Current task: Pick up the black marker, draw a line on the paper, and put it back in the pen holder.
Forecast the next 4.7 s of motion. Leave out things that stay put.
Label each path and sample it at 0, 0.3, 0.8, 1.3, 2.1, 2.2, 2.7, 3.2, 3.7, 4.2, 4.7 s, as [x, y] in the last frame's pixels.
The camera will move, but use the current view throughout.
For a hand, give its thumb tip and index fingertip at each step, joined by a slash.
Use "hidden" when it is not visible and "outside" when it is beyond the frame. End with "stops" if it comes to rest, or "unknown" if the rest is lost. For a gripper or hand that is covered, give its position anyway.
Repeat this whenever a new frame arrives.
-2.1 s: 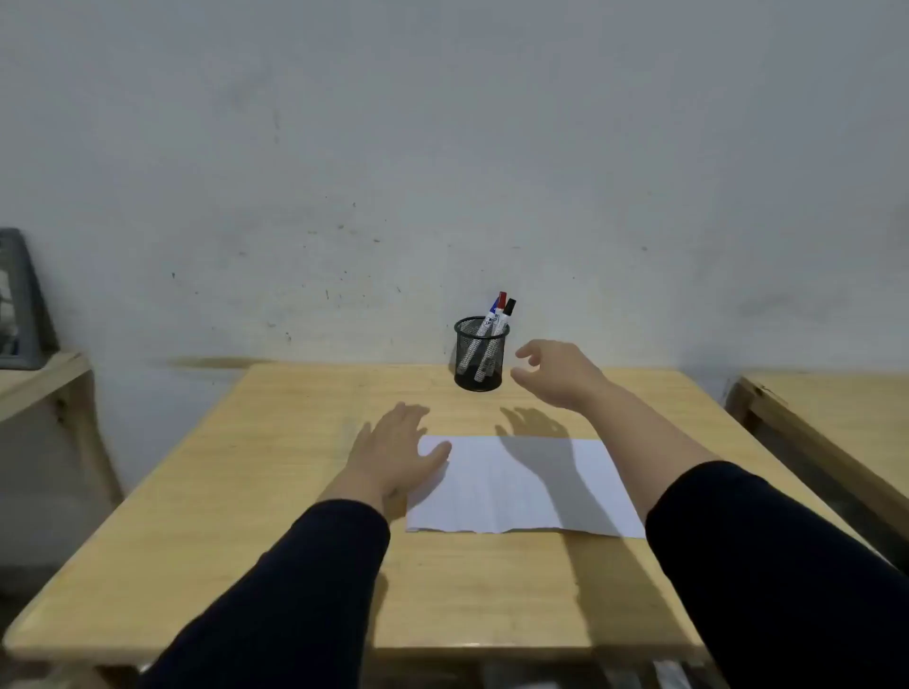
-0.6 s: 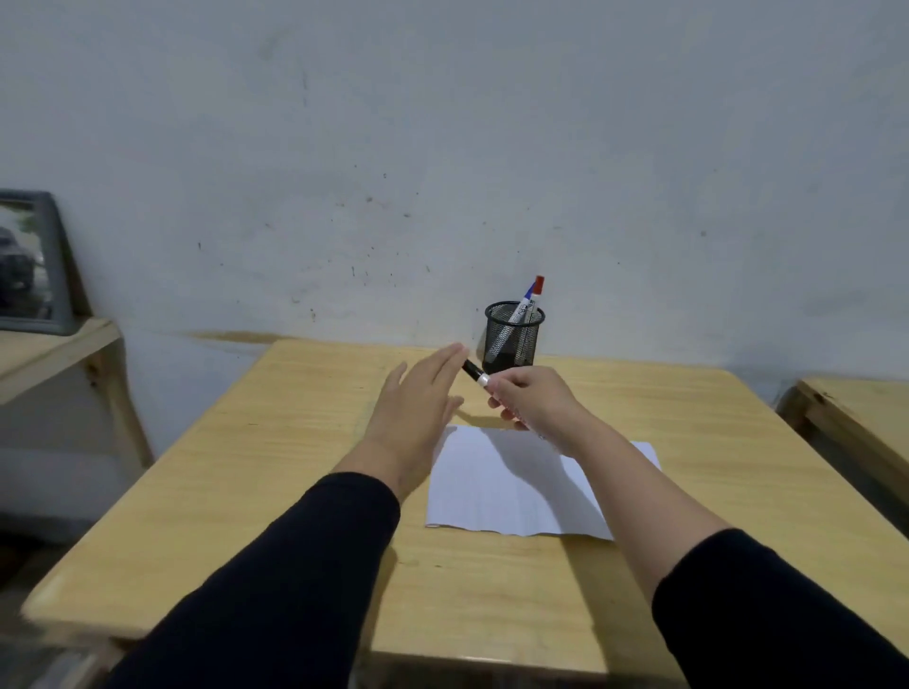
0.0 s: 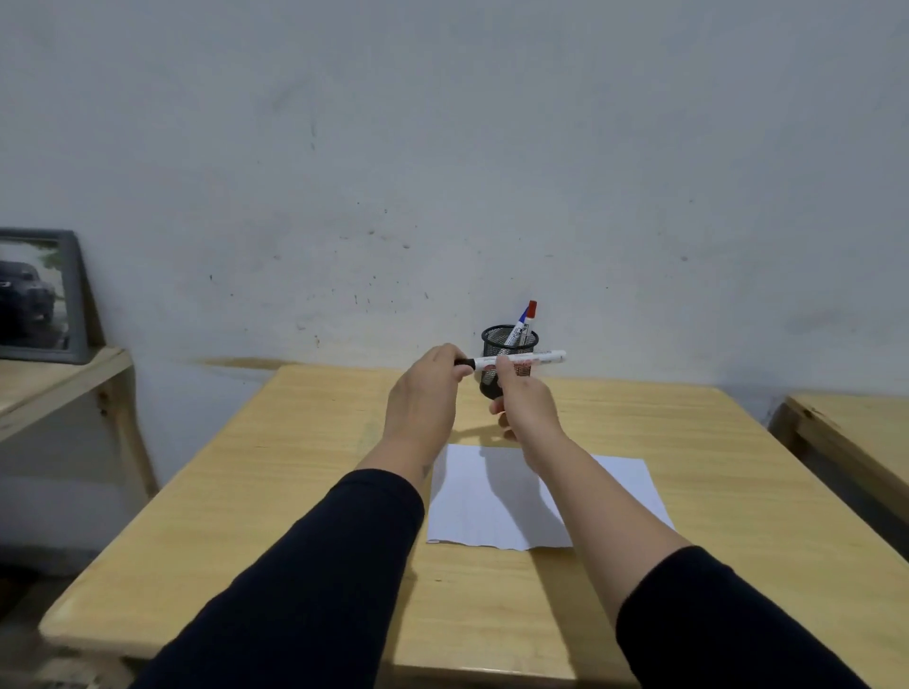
black marker with white barrel: [511, 359] [522, 370] [533, 354] [488, 406] [479, 404] [478, 404] [488, 401] [495, 363] [515, 332] [524, 335] [498, 359]
black marker cap: [464, 364] [467, 388] [428, 426] [416, 453] [416, 453] [416, 453] [416, 453] [412, 405] [457, 370] [469, 369] [458, 369]
left hand: [459, 361]/[464, 363] [463, 384]/[475, 395] [418, 418]/[424, 440] [438, 455]/[414, 432] [441, 459]/[414, 422] [439, 460]/[414, 422] [437, 452]/[411, 419] [413, 406]/[417, 409] [452, 372]/[463, 374] [472, 377]/[481, 371] [453, 373]/[464, 374]
right hand: [502, 356]/[486, 388] [498, 367]/[490, 388] [511, 350]/[502, 368] [453, 407]/[447, 403] [450, 410]/[452, 427] [450, 411]/[451, 429] [457, 402]/[453, 424] [481, 354]/[466, 378] [500, 323]/[483, 350] [504, 336]/[487, 353] [487, 373]/[478, 352]

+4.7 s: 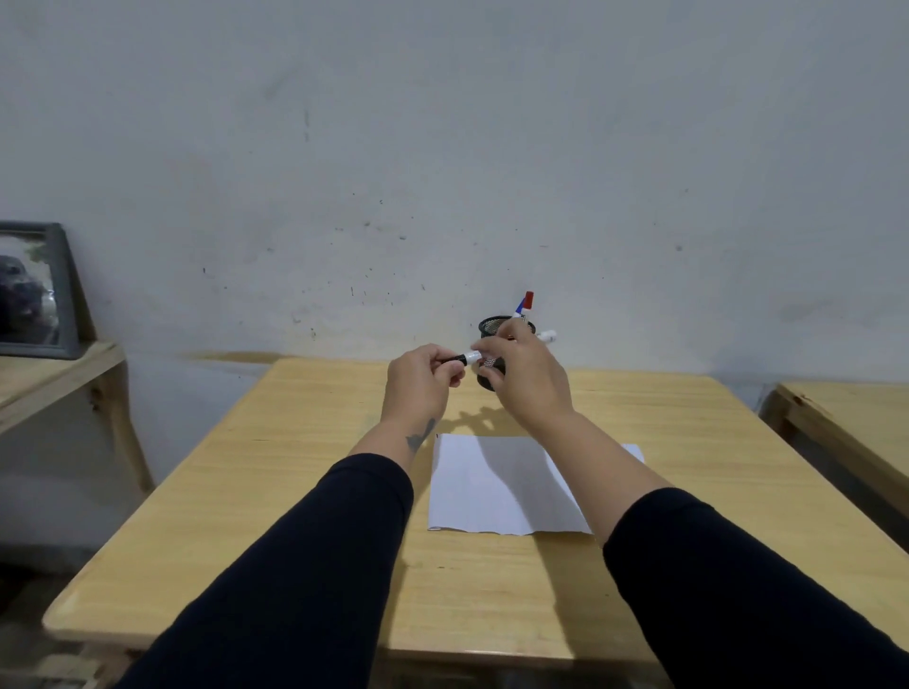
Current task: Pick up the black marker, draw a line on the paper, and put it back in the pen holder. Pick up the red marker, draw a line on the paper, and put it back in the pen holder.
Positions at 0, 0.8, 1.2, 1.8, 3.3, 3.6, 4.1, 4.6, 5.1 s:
black marker with white barrel: [497, 349] [492, 328] [489, 336] stops
red marker with white barrel: [524, 311] [524, 311] [511, 328] [514, 274] [530, 337] [524, 356] [478, 395] stops
black marker cap: [457, 359] [495, 297] [489, 301] stops
red marker cap: [528, 300] [528, 300] [527, 300] [531, 240] [462, 365] [418, 424] [419, 433] stops
left hand: [452, 363]/[463, 364] [442, 439]/[415, 406] [443, 438]/[415, 405] [444, 440]/[415, 406] [455, 360]/[463, 382] [419, 420]/[422, 417] [436, 436]/[417, 416] stops
right hand: [486, 363]/[477, 343] [493, 309]/[494, 322] [521, 301]/[534, 298] [520, 259]/[524, 263] [522, 334]/[505, 354] [514, 353]/[497, 366] [446, 399]/[445, 400] [456, 403]/[452, 417] [453, 404]/[451, 419]

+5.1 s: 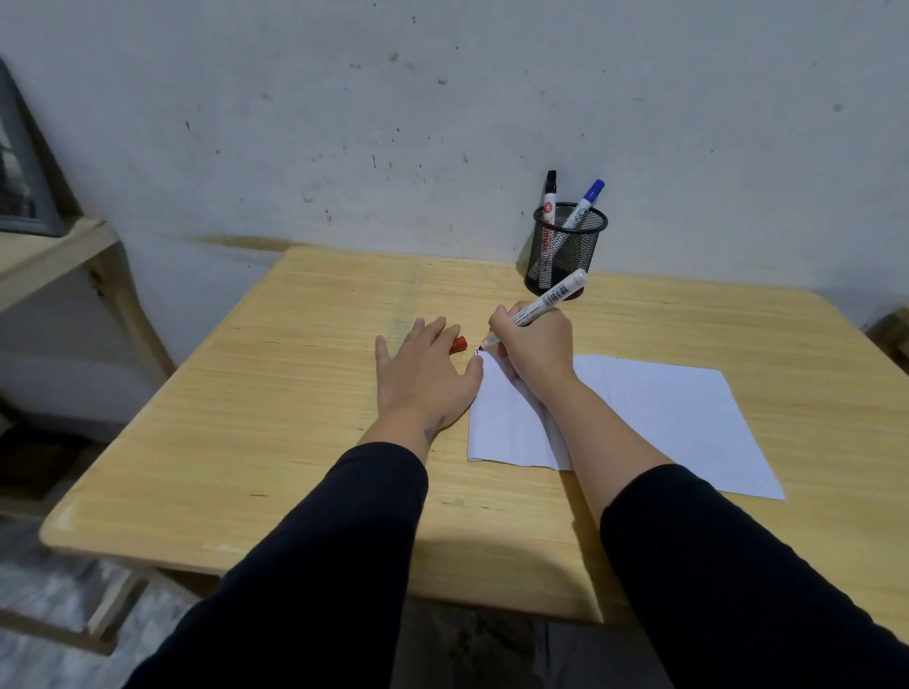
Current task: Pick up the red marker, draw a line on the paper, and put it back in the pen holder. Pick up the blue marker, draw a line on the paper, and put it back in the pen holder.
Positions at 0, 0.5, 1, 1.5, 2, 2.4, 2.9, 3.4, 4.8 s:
red marker with white barrel: [534, 308] [558, 300] [626, 203] [670, 180] [604, 223] [591, 238] [596, 163] [569, 227] [569, 227]
blue marker with white barrel: [567, 227] [567, 227] [567, 227] [567, 227] [567, 227] [567, 227] [567, 227] [567, 227] [625, 176]
red marker cap: [457, 344] [456, 345] [509, 256] [557, 237] [526, 252] [532, 257] [599, 123] [561, 185] [561, 185]
blue marker cap: [594, 190] [594, 190] [594, 190] [594, 190] [594, 190] [594, 190] [594, 190] [594, 190] [592, 145]
left hand: [478, 350]/[455, 318] [459, 340]/[450, 326] [501, 260]/[516, 258] [553, 243]/[571, 239] [520, 257]/[535, 258] [537, 263]/[531, 247] [495, 365]/[461, 314] [496, 365]/[462, 313] [512, 289]/[497, 238]
right hand: [500, 313]/[497, 330] [529, 277]/[509, 312] [586, 203]/[558, 222] [614, 189]/[592, 220] [582, 190]/[605, 222] [572, 250]/[560, 240] [590, 156]/[593, 136] [558, 202]/[567, 208] [610, 162]/[598, 157]

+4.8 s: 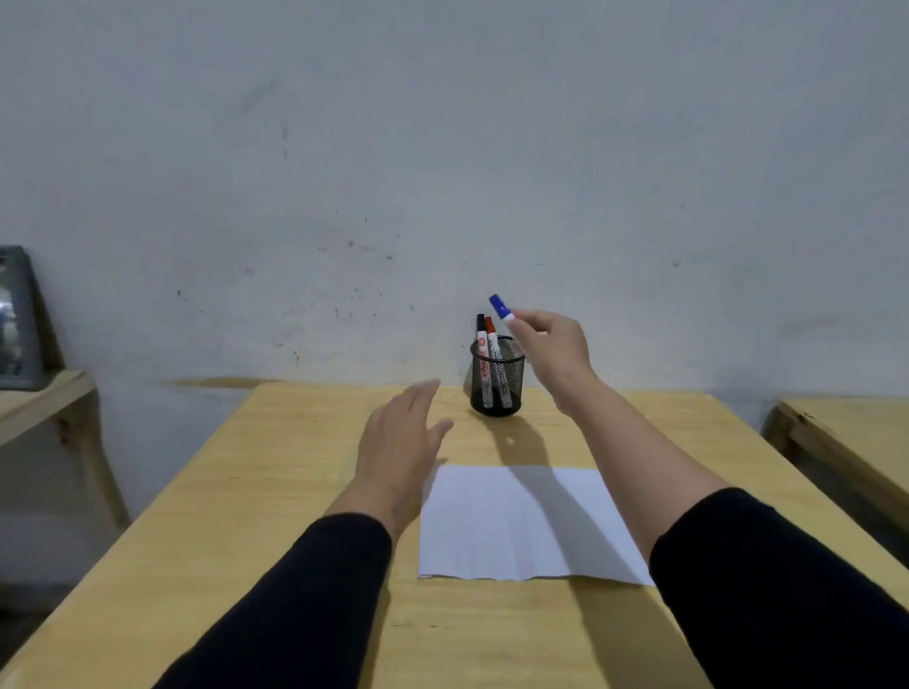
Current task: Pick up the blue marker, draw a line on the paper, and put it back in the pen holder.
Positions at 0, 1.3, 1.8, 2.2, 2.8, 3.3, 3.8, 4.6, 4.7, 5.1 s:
blue marker with white barrel: [518, 330] [562, 369] [494, 417] [473, 423] [470, 424] [482, 421] [512, 357] [539, 352] [539, 355] [511, 366]
blue marker cap: [498, 304] [459, 421] [407, 468] [408, 462] [408, 462] [408, 462] [421, 400] [484, 387] [482, 389] [464, 378]
left hand: [449, 415]/[435, 374] [442, 409]/[452, 422] [407, 459]/[408, 457] [433, 474]/[405, 440] [434, 474]/[404, 438] [422, 464]/[404, 440] [408, 408]/[429, 409] [482, 390]/[492, 377] [480, 391]/[492, 384] [459, 381]/[474, 377]
right hand: [511, 317]/[504, 312] [538, 362]/[526, 379] [464, 417]/[457, 423] [444, 415]/[446, 444] [447, 428]/[446, 449] [460, 416]/[452, 441] [493, 347]/[475, 367] [515, 347]/[509, 372] [513, 348]/[507, 375] [502, 377]/[490, 356]

